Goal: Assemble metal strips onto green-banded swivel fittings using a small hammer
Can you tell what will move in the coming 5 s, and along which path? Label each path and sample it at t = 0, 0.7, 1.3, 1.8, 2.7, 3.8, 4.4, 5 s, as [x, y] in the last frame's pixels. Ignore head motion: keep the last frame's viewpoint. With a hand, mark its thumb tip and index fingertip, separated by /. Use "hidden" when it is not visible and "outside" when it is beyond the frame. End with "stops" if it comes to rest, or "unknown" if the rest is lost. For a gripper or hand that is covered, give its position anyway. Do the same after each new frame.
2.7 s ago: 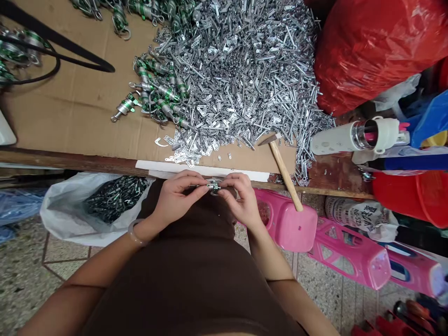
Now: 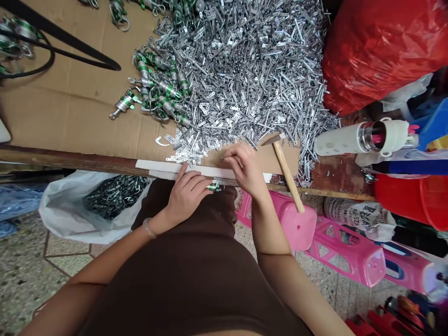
small wooden-handled hammer: [284, 168] [284, 168] [284, 168] [284, 168] [285, 168] [249, 213] [257, 203] [285, 167]
left hand: [210, 189]/[213, 184] [210, 190]/[211, 187] [210, 189]/[209, 188] [211, 189]/[210, 188] [210, 189]/[210, 187] [211, 190]/[210, 186] [210, 189]/[210, 187] [203, 194]/[210, 194]
right hand: [223, 159]/[221, 162] [220, 178]/[219, 181] [214, 178]/[213, 179] [211, 179]/[211, 181] [271, 158]/[288, 151] [231, 196]/[227, 188] [247, 184]/[243, 176] [222, 147]/[218, 147]

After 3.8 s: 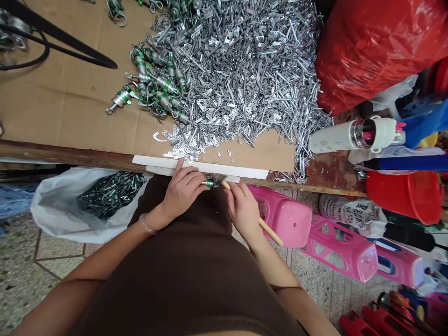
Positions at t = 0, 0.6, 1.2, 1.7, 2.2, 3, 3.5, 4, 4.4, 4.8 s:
small wooden-handled hammer: [246, 207] [254, 198] [281, 164] [281, 164] [281, 164] [281, 164] [281, 164] [281, 164] [281, 164] [266, 174]
right hand: [228, 191]/[225, 183] [244, 179]/[241, 172] [220, 143]/[216, 143] [212, 191]/[209, 191] [219, 188]/[217, 187] [216, 156]/[216, 156] [216, 170]/[215, 170] [214, 180]/[208, 177] [239, 174]/[232, 161] [261, 163]/[258, 162]

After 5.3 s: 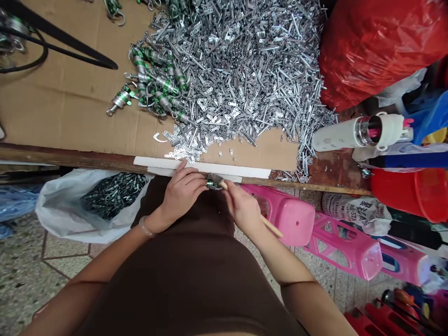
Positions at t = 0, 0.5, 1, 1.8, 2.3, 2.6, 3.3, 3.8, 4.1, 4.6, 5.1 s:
small wooden-handled hammer: [244, 203] [290, 169] [290, 169] [290, 170] [289, 170] [289, 170] [292, 162] stops
green-banded swivel fitting: [209, 183] [183, 188] [109, 199] hidden hidden hidden hidden hidden hidden hidden hidden
green-banded swivel fitting: hidden hidden hidden hidden hidden [139, 77] [192, 183] [196, 179] [198, 179] [207, 181] [213, 186]
green-banded swivel fitting: [120, 99] [120, 99] [120, 99] [133, 119] [128, 133] stops
left hand: [207, 184]/[208, 184] [179, 194]/[177, 190] [117, 195]/[117, 192] [157, 106]/[145, 82] [159, 92]/[163, 87] [147, 89]/[150, 81] [203, 185]/[205, 176] [193, 181]/[198, 175] [193, 181]/[198, 178] [202, 186]/[208, 179] [208, 187]/[211, 185]
right hand: [228, 191]/[226, 179] [282, 159]/[289, 150] [284, 151]/[290, 145] [281, 149]/[288, 145] [282, 148]/[288, 145] [281, 148]/[288, 145] [200, 196]/[192, 176] [215, 148]/[211, 139] [246, 149]/[239, 145] [227, 166]/[225, 167] [221, 188]/[221, 183]

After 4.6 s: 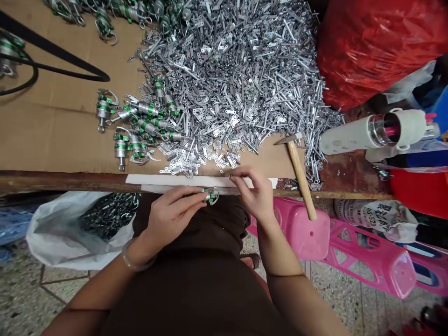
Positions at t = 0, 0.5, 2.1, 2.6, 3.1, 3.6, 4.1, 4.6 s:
green-banded swivel fitting: [207, 197] [214, 203] [218, 194] [218, 195] stops
right hand: [229, 179]/[226, 180] [223, 204]/[223, 198] [225, 182]/[223, 187] [224, 168]/[223, 163] [253, 164]/[247, 160] [244, 171]/[239, 171] [244, 167]/[242, 168] [241, 167]/[236, 169]

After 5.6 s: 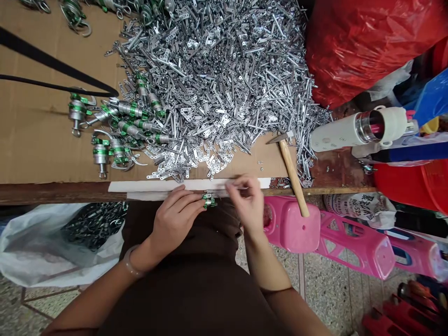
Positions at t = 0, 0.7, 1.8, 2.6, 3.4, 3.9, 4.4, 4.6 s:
small wooden-handled hammer: [291, 169] [291, 169] [291, 169] [272, 204] [294, 178] [252, 224] [293, 174] [290, 169]
right hand: [229, 182]/[232, 187] [223, 211]/[206, 197] [230, 199]/[216, 190] [261, 187]/[254, 183] [279, 155]/[278, 149] [228, 214]/[220, 195] [280, 153]/[285, 141] [276, 148]/[277, 136]

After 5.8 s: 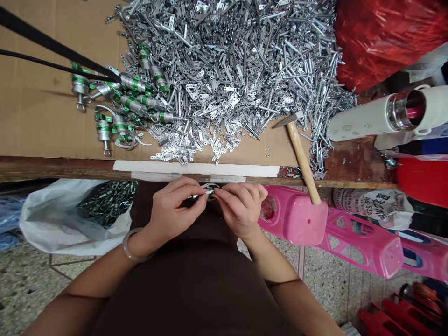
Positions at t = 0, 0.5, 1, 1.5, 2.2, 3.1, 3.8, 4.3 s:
left hand: [204, 193]/[206, 194] [206, 192]/[211, 184] [206, 189]/[209, 182] [205, 190]/[205, 187] [205, 190]/[206, 188] [206, 190]/[208, 187] [202, 193]/[208, 184] [204, 192]/[206, 191]
right hand: [218, 194]/[214, 193] [215, 181]/[215, 182] [223, 151]/[218, 154] [215, 180]/[211, 180] [289, 132]/[295, 133] [293, 145]/[294, 137] [226, 160]/[222, 162] [219, 192]/[219, 189]

